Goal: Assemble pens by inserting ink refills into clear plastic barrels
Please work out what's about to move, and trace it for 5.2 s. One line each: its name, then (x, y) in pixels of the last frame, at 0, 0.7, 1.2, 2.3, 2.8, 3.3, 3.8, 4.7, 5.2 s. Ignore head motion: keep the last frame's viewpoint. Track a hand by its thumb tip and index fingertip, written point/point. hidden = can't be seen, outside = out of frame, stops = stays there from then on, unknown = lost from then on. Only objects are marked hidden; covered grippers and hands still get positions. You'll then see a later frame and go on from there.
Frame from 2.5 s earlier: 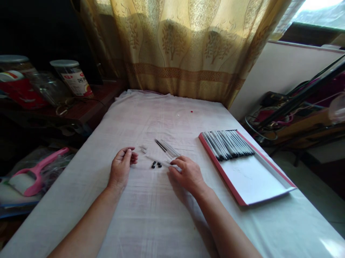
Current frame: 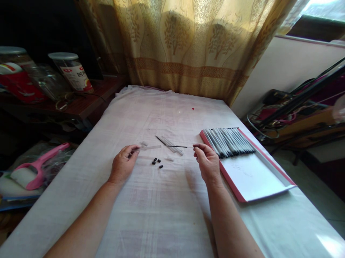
clear pen barrel: (150, 148) (153, 151) (155, 152) (161, 157) (161, 157) (161, 158) (161, 159) (163, 157) (165, 159)
black ink refill: (180, 147) (163, 147) hidden hidden hidden hidden hidden hidden hidden
small black pen end plug: (161, 167) (161, 167) (168, 159) (172, 157) (172, 158) (173, 158) (173, 158) (177, 157) (178, 156)
left hand: (138, 151)/(140, 148) (147, 156)/(149, 152) (146, 156)/(150, 152) (151, 160)/(155, 156) (151, 160)/(154, 157) (151, 160)/(154, 157) (152, 160)/(150, 162) (150, 159)/(148, 162) (153, 162)/(153, 164)
right hand: (194, 147)/(192, 146) (172, 156)/(170, 148) (168, 161)/(165, 158) (173, 157)/(169, 158) (173, 159)/(170, 161) (174, 161)/(171, 158) (174, 160)/(171, 160) (176, 158)/(175, 157) (177, 157)/(176, 156)

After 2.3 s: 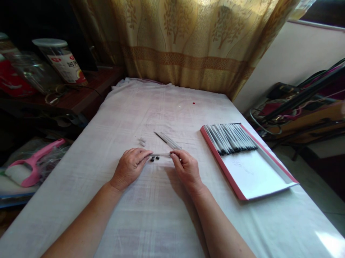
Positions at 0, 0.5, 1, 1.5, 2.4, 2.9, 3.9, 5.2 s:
clear pen barrel: (159, 155) (159, 155) (159, 155) (159, 156) (161, 154) (163, 156) (164, 155) (173, 159)
clear pen cap: (142, 143) (142, 143) (142, 143) (142, 143) (142, 143) (142, 143) (142, 146) (151, 163)
left hand: (148, 157)/(153, 152) (149, 157)/(152, 153) (148, 157)/(152, 154) (150, 157)/(148, 159) (148, 156)/(146, 158) (151, 159)/(151, 161) (152, 155)/(148, 153) (155, 166)/(156, 163)
right hand: (172, 154)/(168, 155) (171, 156)/(169, 158) (172, 158)/(170, 155) (172, 157)/(170, 157) (175, 155)/(174, 154) (176, 155)/(174, 153) (179, 153)/(181, 153) (192, 157)/(192, 155)

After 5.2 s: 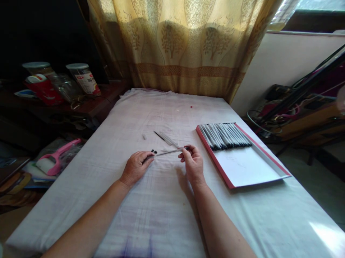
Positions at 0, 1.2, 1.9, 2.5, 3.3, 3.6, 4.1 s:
clear pen barrel: (168, 152) (165, 160) (164, 159) (222, 137) hidden hidden hidden
right hand: (183, 148)/(185, 148) (177, 160)/(173, 164) (176, 160)/(173, 164) (225, 134)/(224, 138) (186, 141)/(184, 140) (172, 145)/(172, 143) (172, 143)/(171, 144)

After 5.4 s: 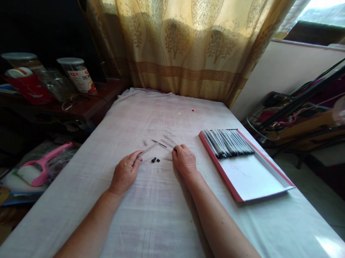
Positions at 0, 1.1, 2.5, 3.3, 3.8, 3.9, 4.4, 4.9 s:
clear pen barrel: (149, 148) (148, 156) (157, 158) (153, 155) (155, 158) (156, 158) (157, 158) (158, 160)
black ink refill: (163, 145) (170, 153) (161, 158) hidden hidden hidden hidden hidden
small black pen end plug: (158, 161) (158, 161) (158, 161) (158, 160) (174, 158) (172, 158) (169, 159) (169, 160)
left hand: (140, 158)/(143, 151) (137, 157)/(141, 154) (143, 161)/(148, 157) (141, 159)/(145, 155) (143, 162)/(148, 158) stops
right hand: (175, 151)/(174, 152) (185, 150)/(185, 148) (172, 161)/(169, 158) (158, 162)/(158, 162) (175, 158)/(173, 154) (175, 157)/(174, 155) (170, 159)/(169, 157) (170, 162)/(167, 159)

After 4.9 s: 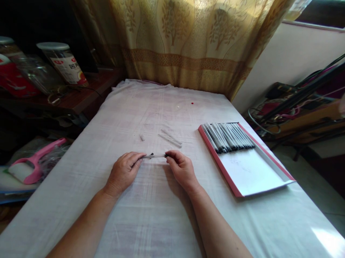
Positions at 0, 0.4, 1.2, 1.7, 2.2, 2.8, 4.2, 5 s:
clear pen barrel: (155, 156) (155, 158) (155, 159) (155, 158) (156, 159) (164, 159) (185, 156) (192, 154)
small black pen end plug: (166, 156) (167, 158) (169, 160) (170, 158) (171, 160) (181, 160) hidden hidden
clear pen cap: (170, 156) (170, 156) (170, 156) (170, 156) (170, 156) (170, 156) (180, 154) (168, 150)
left hand: (141, 160)/(146, 155) (143, 161)/(148, 157) (143, 159)/(142, 161) (143, 158)/(141, 162) (143, 159)/(142, 158) (153, 161)/(153, 159) (173, 158)/(172, 156) (166, 151)/(166, 149)
right hand: (167, 158)/(164, 154) (168, 157)/(165, 159) (169, 160)/(167, 159) (171, 158)/(169, 157) (172, 159)/(171, 159) (181, 160)/(179, 161) (199, 156)/(197, 154) (208, 154)/(204, 155)

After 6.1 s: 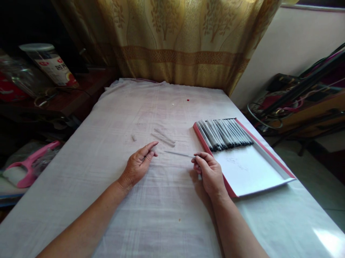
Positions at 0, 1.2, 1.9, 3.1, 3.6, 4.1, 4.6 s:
clear pen barrel: (181, 154) (173, 155) (169, 158) hidden hidden hidden hidden
red-edged white tray of pens: (241, 156) (241, 156) (241, 156) (241, 156) (225, 153) (212, 140) (206, 132)
left hand: (153, 153)/(156, 145) (154, 148)/(151, 150) (158, 151)/(157, 152) (159, 156)/(159, 152) (160, 159)/(164, 158) (151, 149)/(148, 136) (151, 137)/(144, 126)
right hand: (195, 156)/(195, 155) (189, 158)/(187, 157) (182, 164)/(178, 161) (246, 136)/(247, 132) (249, 147)/(247, 147) (240, 125)/(238, 119) (232, 98)/(228, 94)

